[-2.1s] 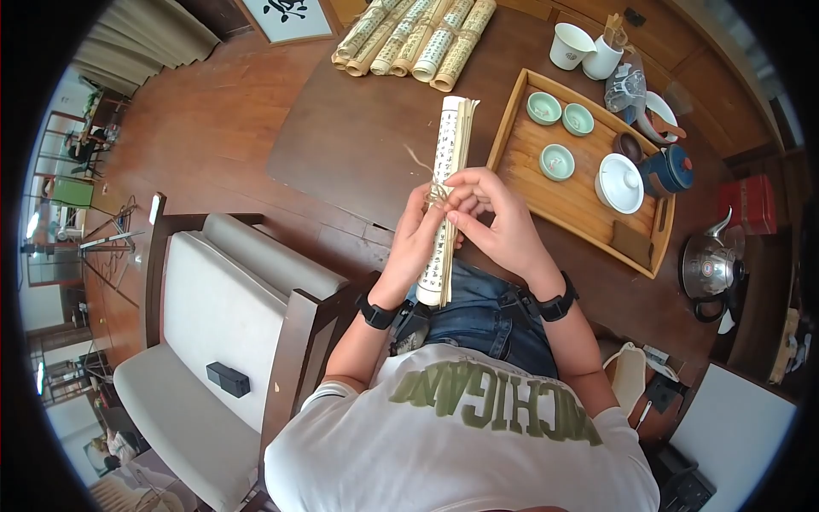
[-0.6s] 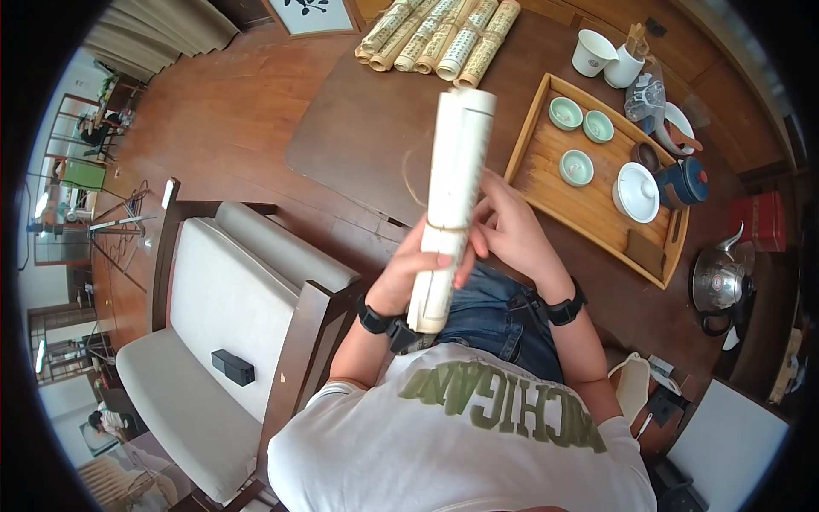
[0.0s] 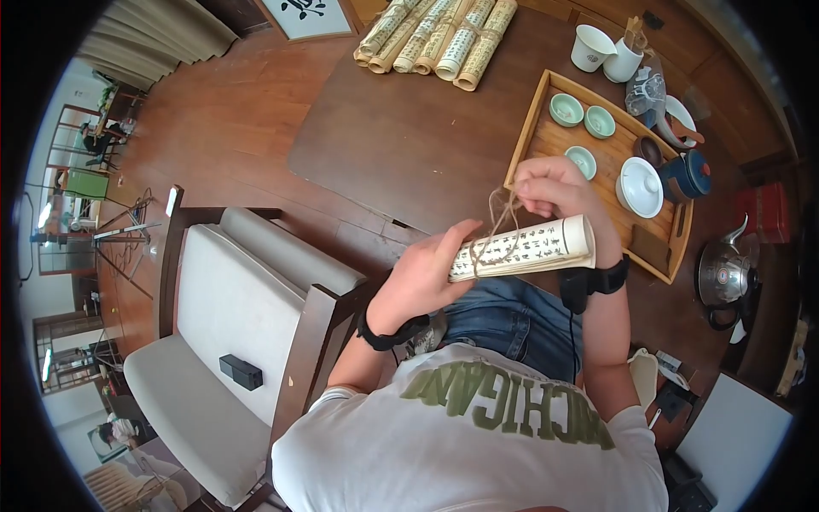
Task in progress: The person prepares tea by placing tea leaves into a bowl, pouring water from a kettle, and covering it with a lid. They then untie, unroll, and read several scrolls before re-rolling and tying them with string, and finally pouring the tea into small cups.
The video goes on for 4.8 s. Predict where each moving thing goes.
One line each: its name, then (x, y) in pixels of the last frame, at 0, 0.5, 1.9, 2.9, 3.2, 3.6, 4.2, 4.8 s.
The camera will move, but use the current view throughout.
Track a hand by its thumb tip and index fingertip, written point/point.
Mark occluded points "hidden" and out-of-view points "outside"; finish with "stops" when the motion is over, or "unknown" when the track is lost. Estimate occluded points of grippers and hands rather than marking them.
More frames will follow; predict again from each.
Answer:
white calligraphy scroll: (505, 253) (432, 186) (427, 178) (464, 193) (465, 193) (440, 183) (354, 114) (343, 120)
piece of jute twine: (494, 228) (521, 208) (455, 177) stops
left hand: (470, 276)/(476, 221) (414, 234)/(401, 199) (456, 212)/(409, 160) (423, 217)/(438, 179) (428, 216)/(439, 178) (444, 209)/(431, 173) (361, 147)/(336, 111) (343, 154)/(326, 122)
right hand: (521, 189)/(531, 207) (627, 223)/(608, 241) (454, 200)/(462, 164) (508, 197)/(498, 171) (506, 198)/(496, 174) (463, 240)/(460, 193) (528, 251)/(528, 227) (537, 254)/(536, 243)

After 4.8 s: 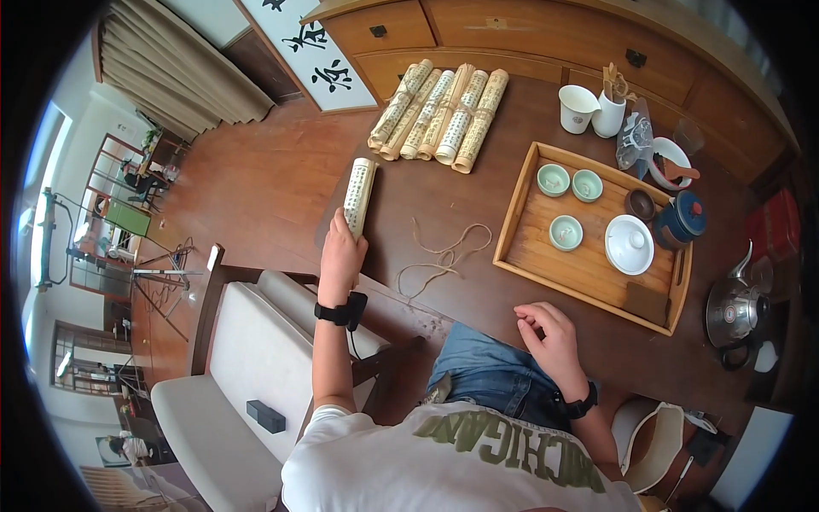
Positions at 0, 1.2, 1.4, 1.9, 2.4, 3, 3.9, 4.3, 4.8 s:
yellowed calligraphy scroll: (481, 120) (490, 108) (490, 112) (498, 135) (498, 135) (497, 128) (470, 231) (472, 241) (466, 242)
piece of jute twine: (442, 260) (442, 260) (442, 260) (459, 252) (413, 224) (407, 225) (396, 228) stops
piece of jute twine: (485, 114) (488, 114) (488, 118) (499, 124) (499, 124) (498, 124) (461, 247) (461, 262) (451, 268)
left hand: (358, 237)/(343, 208) (491, 156)/(473, 148) (489, 161)/(473, 153) (478, 241)/(458, 215) (407, 208)/(402, 204) (502, 161)/(480, 151) (465, 300)/(443, 255) (469, 312)/(451, 269) (466, 301)/(450, 264)
right hand: (523, 322)/(520, 312) (524, 326)/(522, 319) (524, 326)/(521, 319) (524, 326)/(522, 319) (524, 325)/(521, 319) (524, 326)/(523, 321) (499, 300)/(499, 286) (460, 292)/(479, 292) (458, 301)/(467, 303)

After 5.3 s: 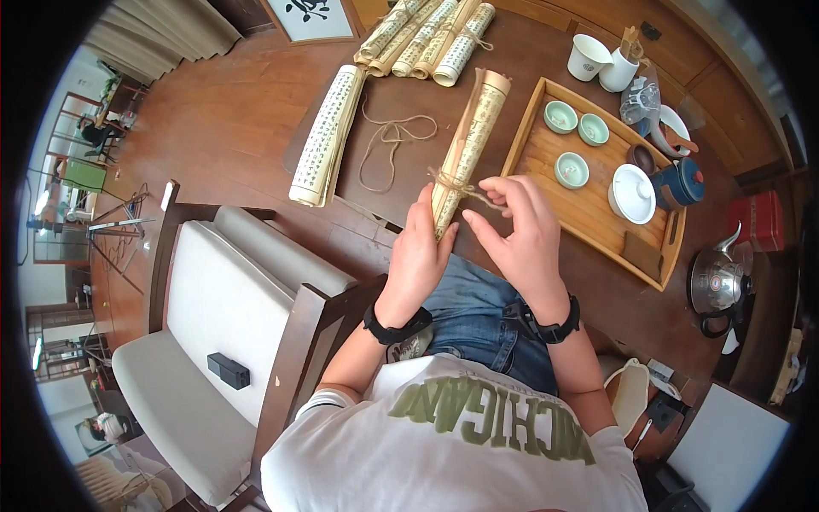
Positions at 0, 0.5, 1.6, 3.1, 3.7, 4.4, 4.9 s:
yellowed calligraphy scroll: (466, 154) (474, 156) (482, 165) (367, 153) (470, 174) (487, 221) (374, 170)
piece of jute twine: (456, 186) (457, 189) (466, 196) (365, 181) (462, 219) (509, 206) (480, 88)
left hand: (455, 226)/(429, 183) (451, 229)/(429, 186) (464, 245)/(447, 200) (384, 221)/(382, 190) (453, 266)/(460, 233) (438, 312)/(454, 260) (403, 211)/(396, 193)
right hand: (472, 215)/(486, 195) (469, 211)/(473, 206) (470, 216)/(477, 211) (585, 198)/(572, 217) (473, 235)/(468, 212) (594, 99)/(566, 127) (609, 63)/(578, 44)

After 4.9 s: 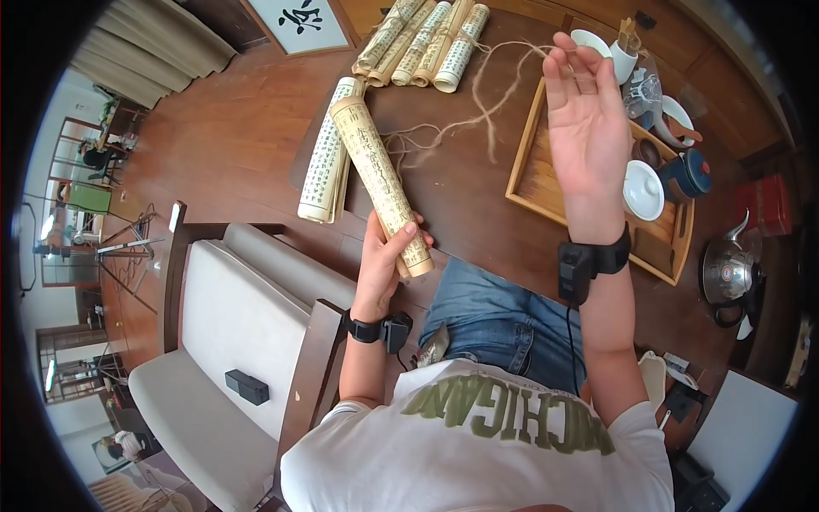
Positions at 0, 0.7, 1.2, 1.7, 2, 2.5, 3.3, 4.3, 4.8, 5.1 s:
yellowed calligraphy scroll: (383, 186) (441, 148) (480, 173) (473, 184) (472, 189) (474, 193) (452, 187) (384, 130) (368, 153) (368, 153)
cream calligraphy scroll: (461, 49) (461, 49) (461, 49) (461, 49) (461, 49) (461, 49) (461, 49) (461, 49) (479, 32) (472, 37)
piece of jute twine: (484, 96) (498, 152) stops
left hand: (414, 224)/(406, 206) (456, 217)/(420, 179) (454, 216)/(450, 189) (452, 213)/(453, 197) (460, 217)/(463, 206) (447, 222)/(453, 209) (469, 230)/(435, 179) (403, 178)/(378, 124) (467, 73)/(449, 60) (464, 59)/(446, 51)
right hand: (612, 64)/(580, 45) (449, 201)/(468, 156) (504, 192)/(494, 166) (503, 208)/(504, 156) (498, 210)/(512, 151) (492, 219)/(505, 171) (467, 258)/(465, 214) (526, 259)/(526, 253) (528, 264)/(529, 259) (525, 265)/(526, 261)

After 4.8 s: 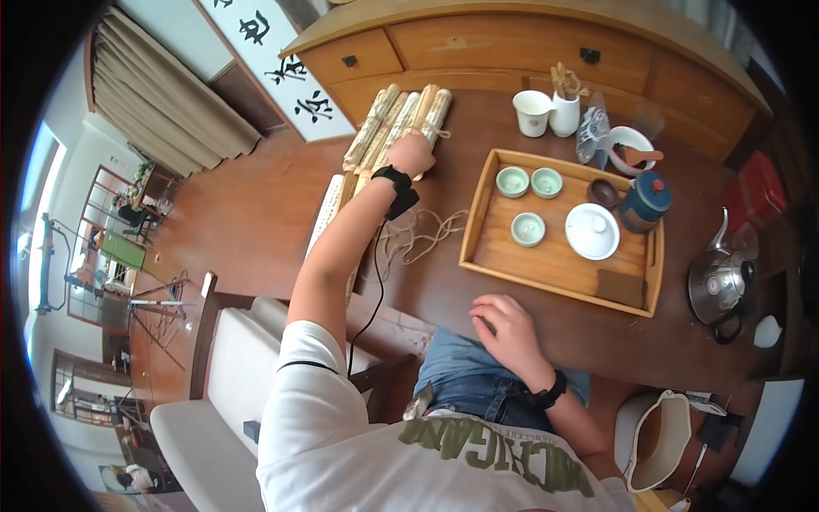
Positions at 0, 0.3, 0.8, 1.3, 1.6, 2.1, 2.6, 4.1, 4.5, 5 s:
cream calligraphy scroll: (434, 120) (431, 125) (408, 190) (440, 252) (427, 250) (432, 232) (428, 247) (427, 252) (423, 251) (403, 253)
piece of jute twine: (436, 131) (435, 121) (403, 203) (438, 261) (426, 258) (408, 263) (401, 269) (417, 272) (424, 272) (403, 267)
left hand: (430, 159)/(416, 150) (429, 147)/(415, 142) (415, 252)/(403, 226) (438, 285)/(443, 263) (441, 272)/(438, 252) (445, 288)/(425, 253) (441, 279)/(432, 256) (432, 275)/(439, 259) (429, 271)/(434, 259) (407, 260)/(416, 261)
right hand: (478, 320)/(478, 315) (476, 321)/(476, 317) (460, 311)/(470, 270) (436, 273)/(444, 243) (446, 272)/(457, 231) (422, 268)/(420, 257) (424, 272)/(428, 268) (438, 274)/(443, 267) (445, 267)/(443, 268) (442, 283)/(442, 287)

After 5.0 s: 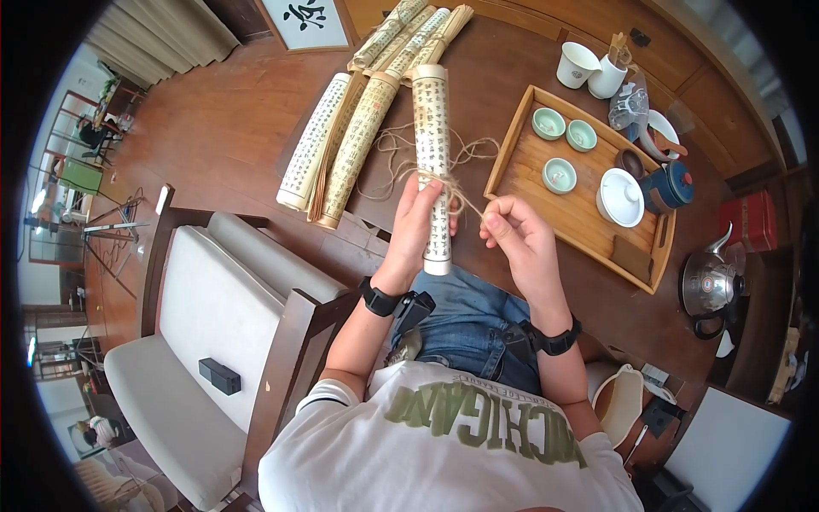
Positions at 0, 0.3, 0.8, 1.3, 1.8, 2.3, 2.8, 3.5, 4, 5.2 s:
cream calligraphy scroll: (434, 170) (400, 174) (417, 174) (440, 191) (480, 261) (355, 208) (433, 240) (423, 172) (453, 199) (433, 184)
piece of jute twine: (448, 187) (434, 194) (413, 186) (437, 208) (460, 263) (469, 232) (491, 251) (442, 206) (445, 206) (433, 233)
left hand: (434, 180)/(442, 183) (394, 172)/(413, 180) (397, 179)/(427, 185) (396, 207)/(454, 193) (436, 292)/(447, 215) (378, 281)/(394, 227) (390, 263)/(395, 236) (413, 227)/(388, 193) (458, 260)/(440, 215) (444, 239)/(417, 199)
right hand: (488, 215)/(483, 220) (507, 238)/(499, 245) (488, 263)/(487, 236) (471, 231)/(469, 230) (567, 195)/(553, 212) (652, 238)/(626, 247) (680, 276)/(648, 276) (514, 270)/(516, 241) (466, 241)/(457, 216) (441, 270)/(450, 266)

